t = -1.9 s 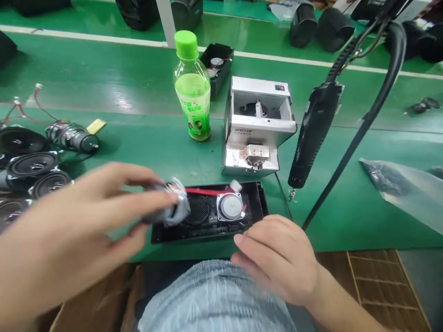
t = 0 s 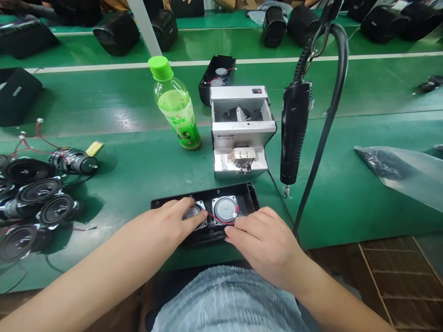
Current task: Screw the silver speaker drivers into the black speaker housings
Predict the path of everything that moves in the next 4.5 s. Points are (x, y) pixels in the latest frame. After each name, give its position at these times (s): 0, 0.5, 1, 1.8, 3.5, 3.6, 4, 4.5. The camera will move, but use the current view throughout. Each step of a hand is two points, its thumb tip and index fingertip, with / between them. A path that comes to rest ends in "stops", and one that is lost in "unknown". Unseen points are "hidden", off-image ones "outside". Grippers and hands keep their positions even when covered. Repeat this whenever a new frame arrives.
black electric screwdriver: (294, 132) (294, 132) (289, 132) hidden hidden hidden (302, 137) (287, 139)
left hand: (163, 228)/(202, 213) (164, 227)/(204, 218) (179, 233)/(191, 192) (218, 220)/(221, 207) (218, 218)/(226, 212) (219, 217)/(225, 211) (219, 213)/(225, 211) (222, 213)/(225, 211)
right hand: (236, 234)/(228, 234) (232, 235)/(225, 234) (290, 138)/(291, 120) unknown

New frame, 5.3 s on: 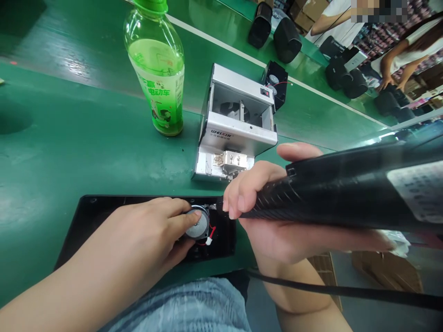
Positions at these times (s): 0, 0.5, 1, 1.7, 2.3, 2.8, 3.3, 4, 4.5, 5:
black electric screwdriver: (346, 189) hidden hidden hidden hidden hidden hidden hidden (352, 296) (328, 286)
left hand: (194, 230)/(198, 223) (187, 230)/(198, 221) (189, 231)/(199, 220) (189, 235)/(200, 215) (190, 234)/(200, 212) (191, 233)/(200, 211) (188, 232)/(200, 211) (190, 233)/(202, 213) (193, 233)/(202, 219) (194, 231)/(200, 221)

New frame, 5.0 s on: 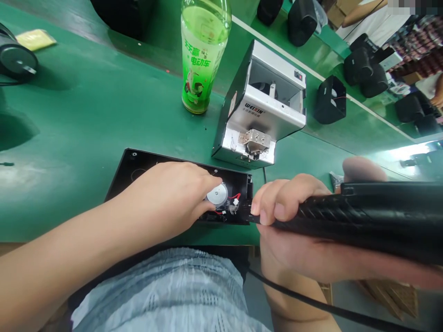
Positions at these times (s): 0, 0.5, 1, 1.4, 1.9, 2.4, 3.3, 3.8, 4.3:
black electric screwdriver: (360, 217) (354, 268) (345, 286) hidden hidden hidden hidden hidden hidden
left hand: (211, 200)/(216, 193) (211, 201)/(217, 190) (208, 199)/(211, 196) (208, 204)/(211, 196) (200, 198)/(208, 197) (198, 200)/(207, 197) (204, 200)/(210, 196) (201, 203)/(218, 195) (206, 233)/(218, 221)

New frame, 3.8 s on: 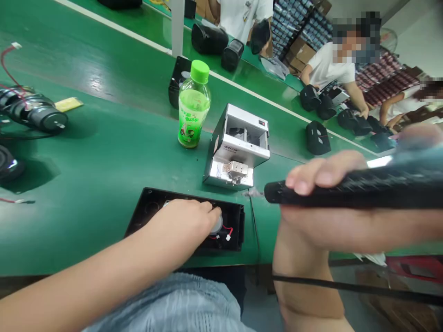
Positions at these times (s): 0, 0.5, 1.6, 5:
black electric screwdriver: (313, 195) (319, 122) (241, 178) hidden
left hand: (196, 225)/(211, 216) (201, 252)/(212, 242) (202, 252)/(211, 243) unknown

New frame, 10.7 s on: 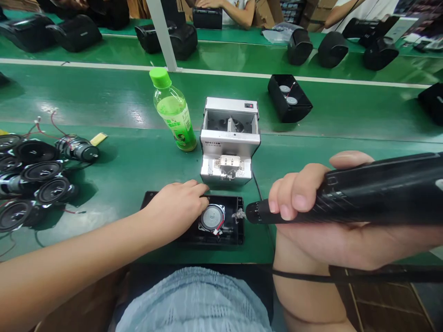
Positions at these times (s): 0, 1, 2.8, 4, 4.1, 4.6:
black electric screwdriver: (356, 194) (386, 186) hidden hidden hidden (163, 182)
left hand: (195, 204)/(197, 210) (195, 203)/(197, 207) (183, 243)/(187, 246) (193, 250)/(208, 234) (194, 250)/(208, 235) (197, 245)/(209, 233)

